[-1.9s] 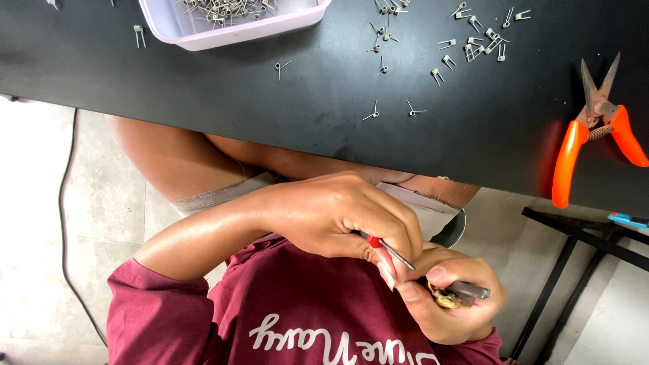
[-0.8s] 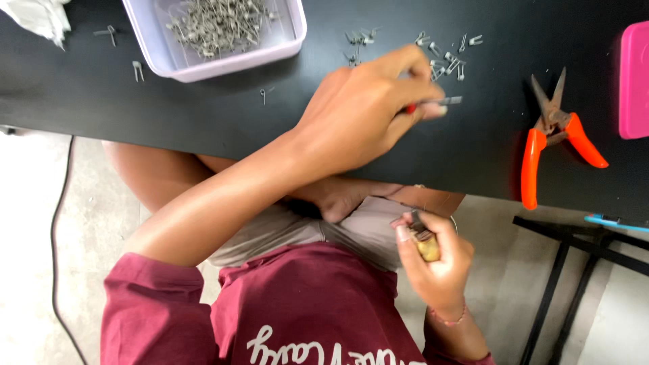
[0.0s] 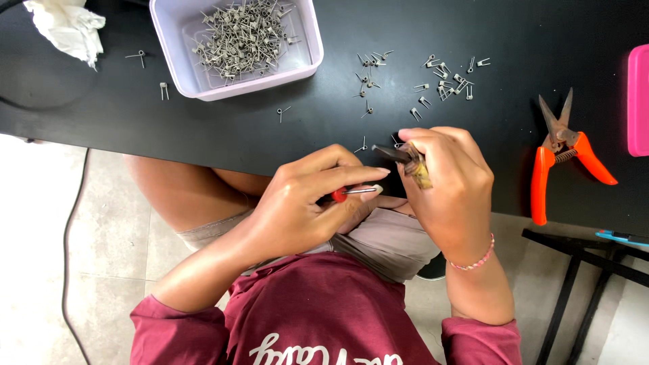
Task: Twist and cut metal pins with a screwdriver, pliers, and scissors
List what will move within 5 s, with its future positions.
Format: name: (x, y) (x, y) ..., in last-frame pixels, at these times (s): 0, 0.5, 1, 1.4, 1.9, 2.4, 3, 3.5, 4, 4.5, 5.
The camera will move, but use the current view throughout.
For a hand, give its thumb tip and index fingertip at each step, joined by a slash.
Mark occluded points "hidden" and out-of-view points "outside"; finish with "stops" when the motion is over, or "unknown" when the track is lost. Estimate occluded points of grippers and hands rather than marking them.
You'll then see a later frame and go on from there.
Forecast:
small red and black screwdriver: (342, 194) (370, 210) (381, 225) (384, 239) (386, 237) (376, 208) (371, 206) (390, 199) (369, 208) (376, 210) (376, 208)
pliers with yellowish handles: (412, 162) (466, 214) (464, 237) (482, 247) (479, 262) (438, 245) (435, 246) (427, 244) (434, 248) (430, 247) (434, 242)
small coiled metal pin: (396, 144) (420, 218) (421, 235) (438, 244) (429, 247) (417, 209) (415, 203) (404, 198) (411, 208) (416, 211) (417, 204)
left hand: (368, 193)/(387, 172) (406, 210)/(415, 209) (386, 208)/(417, 223) (400, 244)/(409, 235) (414, 249)/(415, 233) (409, 207)/(406, 216) (408, 204)/(412, 204) (394, 202)/(407, 174) (401, 207)/(403, 214) (400, 213)/(420, 206) (402, 207)/(421, 203)
right hand: (406, 150)/(408, 152) (435, 217)/(455, 214) (426, 237)/(449, 234) (446, 247)/(469, 244) (439, 251)/(460, 253) (446, 256)/(463, 241) (437, 258)/(454, 249) (426, 255)/(445, 249) (440, 259)/(452, 246) (441, 258)/(448, 248) (428, 256)/(447, 248)

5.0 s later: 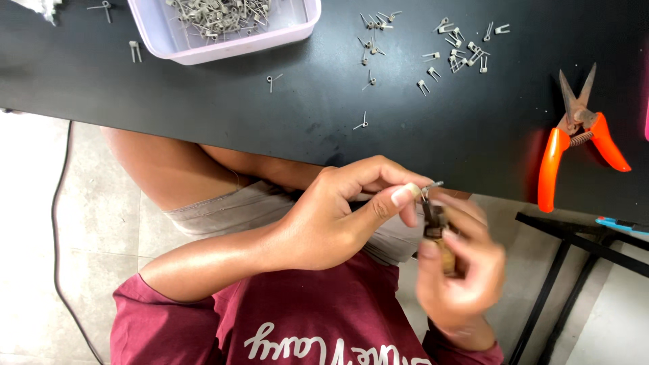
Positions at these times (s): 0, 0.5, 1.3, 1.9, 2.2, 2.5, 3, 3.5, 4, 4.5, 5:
small red and black screwdriver: (377, 195) (380, 194) (390, 185) (386, 191) (376, 188) (383, 215) (388, 218) (382, 205) (385, 204) (388, 207) (382, 202)
pliers with yellowish handles: (437, 231) (431, 234) (439, 240) (438, 246) (438, 246) (440, 245) (442, 247) (441, 235) (437, 238) stops
small coiled metal pin: (424, 192) (424, 194) (431, 183) (428, 191) (422, 190) (424, 212) (428, 216) (425, 202) (420, 200) (428, 205) (421, 201)
left hand: (407, 195)/(427, 190) (406, 197)/(428, 191) (419, 180)/(432, 166) (415, 199)/(428, 173) (405, 187)/(419, 178) (398, 201)/(426, 216) (413, 220)/(429, 204) (405, 212)/(403, 173) (399, 206)/(419, 194) (421, 222)/(418, 199) (403, 194)/(423, 199)
right hand: (430, 246)/(451, 238) (439, 246)/(447, 238) (433, 247)/(457, 249) (435, 255)/(459, 253) (434, 257)/(456, 256) (438, 256)/(459, 248) (441, 261)/(464, 252) (442, 246)/(463, 241) (436, 250)/(458, 246) (441, 250)/(461, 247) (436, 249)/(456, 244)

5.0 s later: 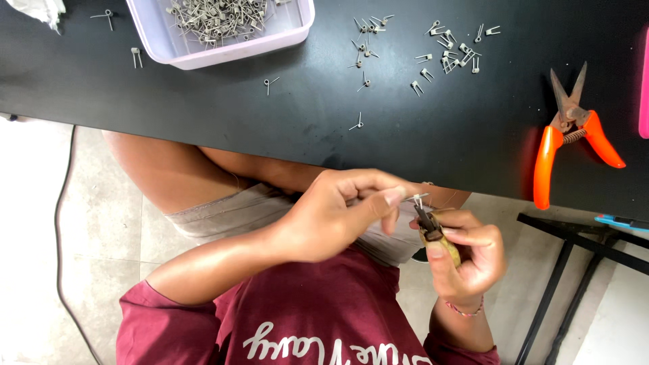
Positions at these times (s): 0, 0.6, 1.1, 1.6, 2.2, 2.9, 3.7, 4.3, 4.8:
small red and black screwdriver: (379, 200) (379, 199) (379, 199) (392, 202) (377, 240) (380, 265) (371, 253) (369, 262) (352, 229)
pliers with yellowish handles: (433, 233) (436, 236) (438, 247) (438, 251) (448, 257) (426, 274) (426, 264) (440, 247) (425, 261)
small coiled metal pin: (418, 199) (419, 200) (422, 206) (421, 205) (419, 247) (400, 276) (389, 261) (391, 273) (401, 238)
left hand: (399, 191)/(420, 196) (401, 194)/(428, 194) (409, 200)/(413, 200) (390, 194)/(409, 202) (408, 253)/(412, 239) (387, 258)/(387, 264) (379, 258)/(384, 263) (384, 267)/(394, 253) (391, 245)/(382, 255)
right hand: (433, 246)/(453, 241) (434, 246)/(457, 243) (439, 259)/(458, 254) (445, 260)/(459, 254) (463, 267)/(468, 252) (429, 299)/(447, 282) (422, 287)/(439, 282) (445, 263)/(458, 250) (434, 275)/(442, 259)

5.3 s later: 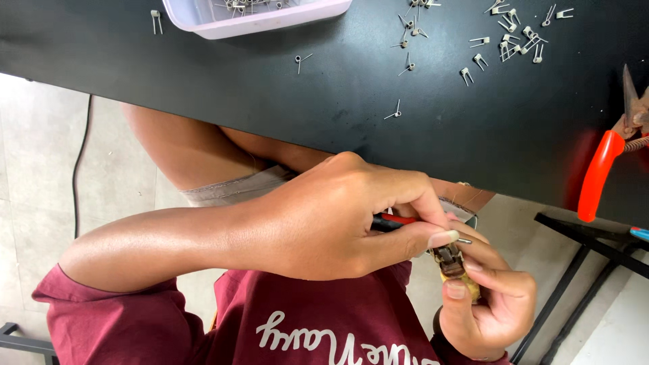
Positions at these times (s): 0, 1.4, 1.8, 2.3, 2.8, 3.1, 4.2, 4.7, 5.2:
small red and black screwdriver: (401, 221) (411, 225) (398, 241) (380, 276) (385, 280) (390, 251) (403, 260) stops
pliers with yellowish handles: (452, 269) (454, 270) (452, 284) (478, 327) (447, 359) (445, 339) (469, 327) (485, 319) (478, 322)
small coiled metal pin: (447, 239) (458, 237) hidden hidden hidden (410, 304) (425, 298) (430, 305) (420, 309)
left hand: (433, 228)/(441, 233) (447, 237)/(434, 241) (439, 262)/(426, 269) (393, 324)/(411, 306) (399, 330)/(385, 304) (384, 318)/(406, 274) (420, 301)/(446, 302) (421, 306)/(441, 301) (421, 304)/(425, 307)
right hand: (454, 285)/(475, 275) (460, 287)/(479, 274) (469, 297)/(471, 281) outside/(478, 294) (398, 324)/outside (412, 313)/(443, 361) (419, 299)/(453, 313) (457, 315)/(476, 298) (423, 307)/(461, 305)

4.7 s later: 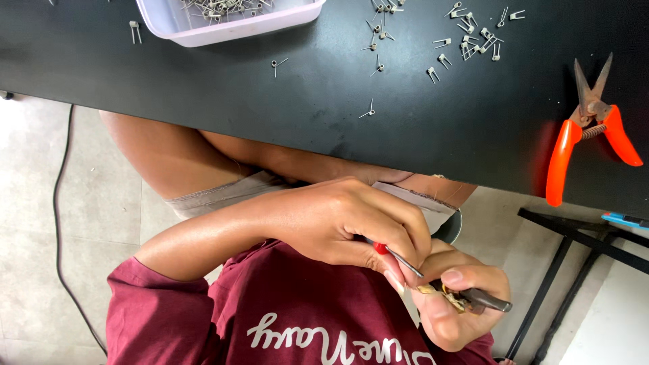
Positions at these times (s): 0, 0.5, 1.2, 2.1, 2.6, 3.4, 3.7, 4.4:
small red and black screwdriver: (381, 247) (382, 248) (377, 237) (387, 213) (434, 170) (433, 158) (433, 158) (396, 143)
pliers with yellowish handles: (461, 297) (456, 302) (453, 252) (398, 239) stops
orange-handled scissors: (591, 114) (591, 114) (591, 114) (596, 115) (502, 204) (463, 197) (469, 197) (591, 135)
small coiled metal pin: (410, 287) (400, 293) (411, 278) (445, 220) (496, 172) (493, 156) (496, 157) hidden
left hand: (398, 284)/(417, 280) (398, 284)/(403, 288) (398, 274)/(416, 272) (432, 196)/(439, 218) (481, 163)/(485, 174) (472, 135)/(488, 149) (470, 134)/(491, 150) (385, 146)/(401, 138)
right hand: (437, 298)/(453, 279) (406, 295)/(441, 288) (436, 250)/(444, 235) (566, 129)/(627, 101) (500, 253)/(528, 188) (456, 237)/(485, 192) (464, 238)/(490, 190) (563, 144)/(643, 105)

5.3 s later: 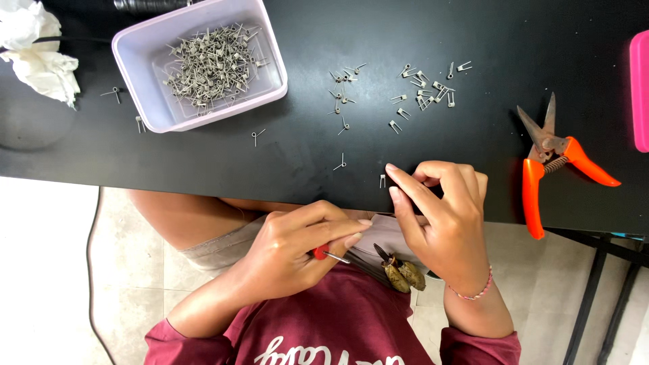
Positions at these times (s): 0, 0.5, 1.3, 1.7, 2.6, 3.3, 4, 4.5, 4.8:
small red and black screwdriver: (321, 251) (323, 257) (306, 232) (342, 246) (354, 244) (369, 239) (348, 223) (373, 211) (346, 218)
pliers with yellowish handles: (398, 269) (398, 269) (398, 269) (398, 269) (398, 269) (411, 274) (422, 259) (413, 257) (410, 261)
small coiled metal pin: (382, 179) (380, 182) (404, 128) stops
small coiled metal pin: (343, 163) (343, 163) (343, 161) (398, 244) (400, 253) (406, 242) (399, 216) (392, 208) (384, 218)
left hand: (349, 235)/(370, 227) (344, 239)/(370, 234) (338, 230)/(339, 214) (358, 251)/(366, 239) (390, 251)/(392, 247) (400, 238)/(401, 242) (377, 220)/(387, 223) (376, 216)/(393, 191) (368, 225)/(373, 206)
right hand: (397, 186)/(388, 170) (381, 184)/(377, 172) (347, 167)/(347, 171) (408, 243)/(402, 236) (420, 260)/(408, 229) (407, 275)/(405, 248) (424, 267)/(439, 260) (411, 268)/(427, 258) (416, 274)/(428, 263)

